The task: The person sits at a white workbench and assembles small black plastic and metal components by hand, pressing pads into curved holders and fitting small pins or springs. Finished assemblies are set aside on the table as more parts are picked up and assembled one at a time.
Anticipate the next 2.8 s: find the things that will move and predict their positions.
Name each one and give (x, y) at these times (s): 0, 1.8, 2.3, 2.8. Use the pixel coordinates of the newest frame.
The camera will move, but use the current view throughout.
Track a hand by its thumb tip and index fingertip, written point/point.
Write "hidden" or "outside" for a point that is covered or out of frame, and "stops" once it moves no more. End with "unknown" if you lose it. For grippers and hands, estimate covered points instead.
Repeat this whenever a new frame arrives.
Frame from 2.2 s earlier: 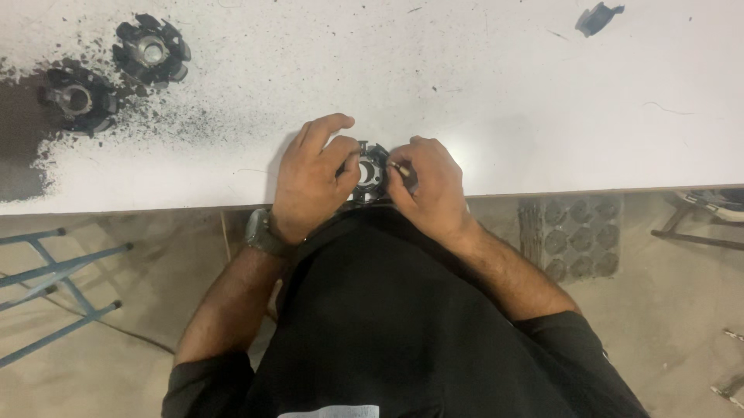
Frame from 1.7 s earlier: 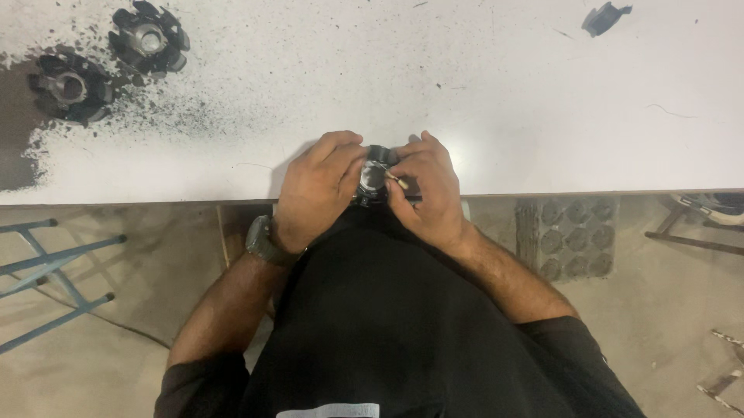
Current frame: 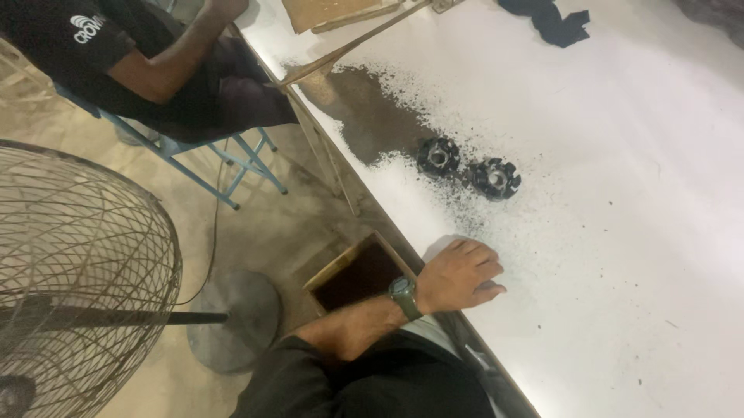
left hand: (512, 291)/(506, 266) (503, 279)/(493, 271) (491, 279)/(490, 270) (482, 279)/(487, 270)

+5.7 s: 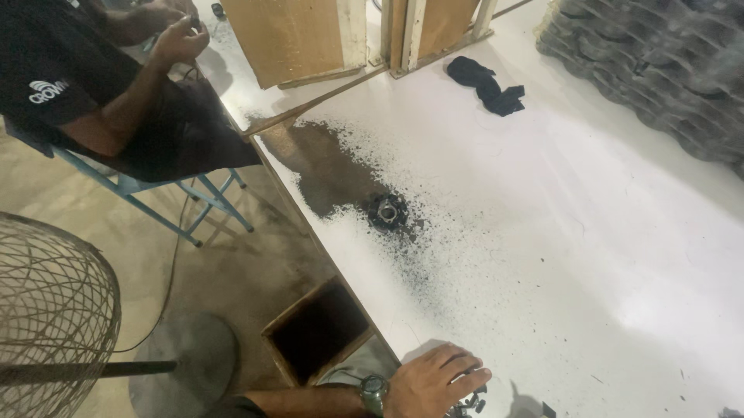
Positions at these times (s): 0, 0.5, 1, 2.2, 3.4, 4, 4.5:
black stator core with metal hub: (465, 398) (486, 404) (492, 413) (484, 415) (483, 413) (480, 411) outside
small blade with taped handle: (549, 411) outside outside outside outside outside outside
left hand: (477, 411)/(485, 370) outside/(523, 380) outside outside/(485, 411) (480, 407)/(489, 392) (477, 397)/(484, 390) (476, 405)/(482, 398)
right hand: (541, 390)/(549, 392) (558, 393)/(570, 394) outside outside outside outside outside

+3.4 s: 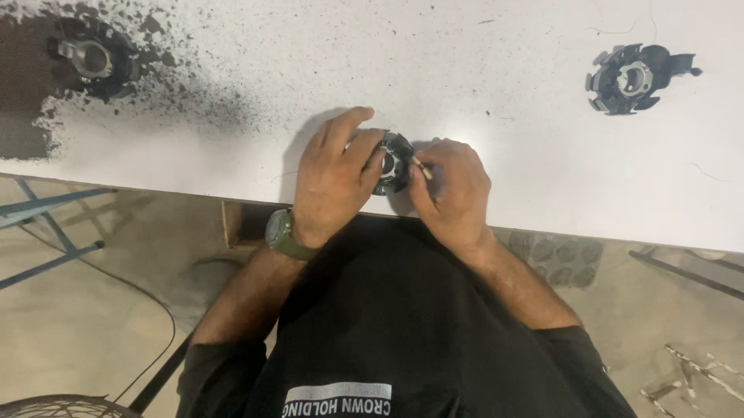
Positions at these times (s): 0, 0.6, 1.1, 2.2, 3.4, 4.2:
black stator core with metal hub: (384, 163) (382, 161) (394, 166) (463, 138) (569, 103) (569, 103)
black stator core with metal hub: (93, 58) (93, 58) (93, 58) (93, 58) (374, 145) (394, 155)
small blade with taped handle: (423, 170) (421, 164) (417, 180) (489, 146) (511, 147) (431, 171)
left hand: (381, 156)/(376, 136) (373, 150)/(373, 137) (377, 157)/(376, 146) (287, 120)/(260, 99) (389, 181)/(385, 87) (395, 158)/(393, 145)
right hand: (415, 167)/(424, 156) (409, 165)/(416, 152) (405, 175)/(412, 166) (480, 139)/(489, 133) (502, 153)/(519, 143) (421, 168)/(427, 157)

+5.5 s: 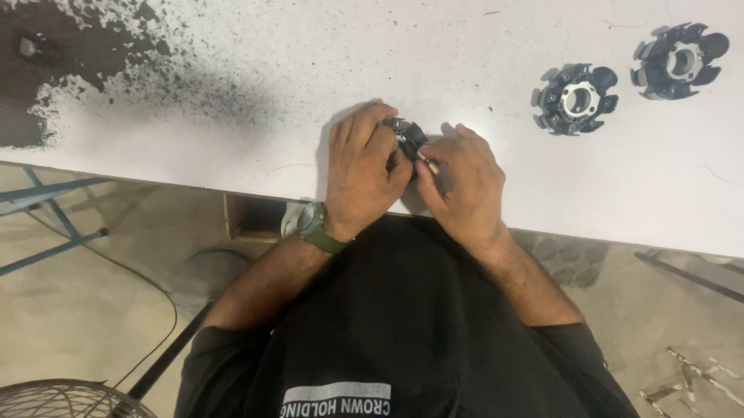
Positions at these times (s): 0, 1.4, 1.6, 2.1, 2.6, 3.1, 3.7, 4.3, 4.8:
black stator core with metal hub: (395, 146) (401, 152) (402, 151) (398, 148) (400, 148) (395, 150) (388, 154) (394, 159) (402, 162)
left hand: (396, 150)/(393, 146) (397, 160)/(393, 154) (402, 153)/(395, 148) (398, 153)/(393, 149) (401, 155)/(397, 149) (394, 150)/(393, 146) (384, 150)/(375, 142) (379, 156)/(380, 147) (383, 153)/(383, 143)
right hand: (421, 163)/(427, 151) (418, 168)/(424, 158) (420, 168)/(427, 156) (421, 164)/(429, 155) (421, 168)/(428, 158) (420, 169)/(424, 159) (425, 165)/(426, 156) (422, 158)/(426, 146) (408, 172)/(415, 163)

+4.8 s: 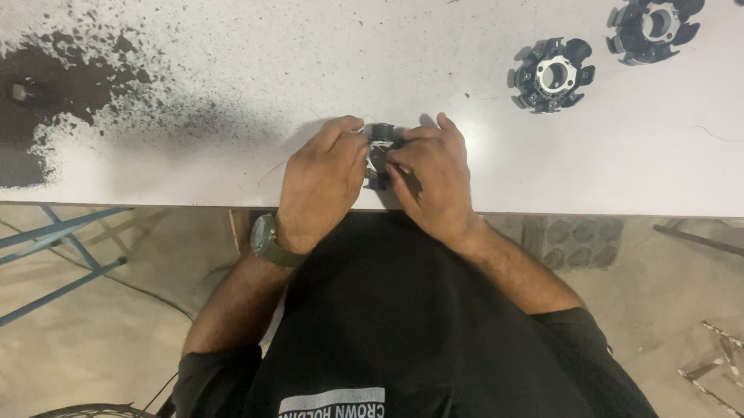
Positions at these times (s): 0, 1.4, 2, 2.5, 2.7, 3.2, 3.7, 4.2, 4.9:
black stator core with metal hub: (654, 24) (654, 24) (694, 52) outside hidden hidden hidden hidden hidden
black stator core with metal hub: (552, 75) (560, 91) (717, 47) outside hidden hidden hidden hidden hidden
black stator core with metal hub: (378, 156) (581, 77) (742, 40) outside hidden hidden hidden hidden hidden
small blade with taped handle: (401, 166) (687, 164) (706, 179) (740, 184) outside outside (289, 222) (471, 146) (478, 144)
small black bobbin with metal insert: (24, 91) (24, 91) (24, 91) (24, 91) (24, 91) (24, 91) hidden hidden (354, 130)
small black bobbin with metal insert: hidden hidden hidden hidden hidden hidden (78, 97) (270, 49) (374, 88)
left hand: (363, 150)/(362, 140) (536, 137)/(562, 55) (681, 101)/outside outside (541, 170)/(575, 123) (174, 156)/(145, 139) outside (316, 79)/(283, 34) (354, 152)/(360, 112)
right hand: (391, 166)/(395, 156) (680, 165)/(704, 162) (697, 181)/(725, 183) outside outside outside (291, 225)/(293, 216) (468, 152)/(468, 142) (474, 158)/(484, 149)

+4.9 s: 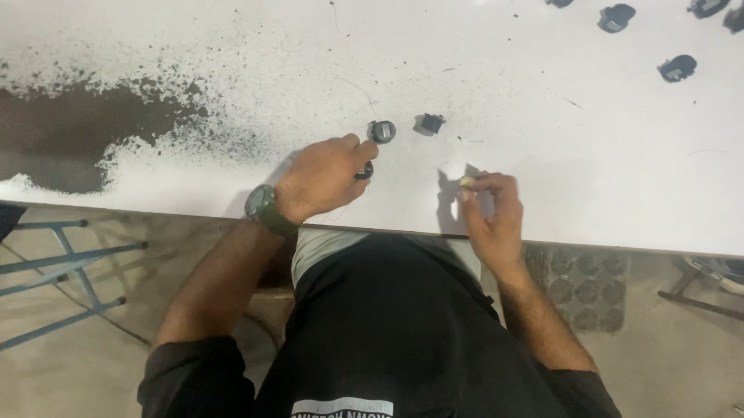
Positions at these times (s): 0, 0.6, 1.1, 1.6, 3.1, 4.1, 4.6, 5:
small blade with taped handle: (467, 181) (406, 172) (436, 188) (398, 219) (393, 223) (408, 195) (388, 180) (390, 183)
small black bobbin with metal insert: (364, 170) (387, 194) (386, 194) (387, 195) (379, 200) (377, 194) (370, 197) (372, 201)
left hand: (363, 184)/(370, 152) (392, 202)/(379, 182) (377, 209)/(372, 201) (370, 208)/(369, 198) (369, 211)/(367, 205) (363, 205)/(359, 188) (359, 207)/(360, 203) (356, 209)/(356, 202)
right hand: (465, 193)/(473, 184) (391, 213)/(397, 184) (417, 210)/(424, 199) (397, 221)/(399, 211) (391, 223)/(392, 218) (409, 212)/(397, 200) (375, 212)/(381, 188) (378, 215)/(384, 192)

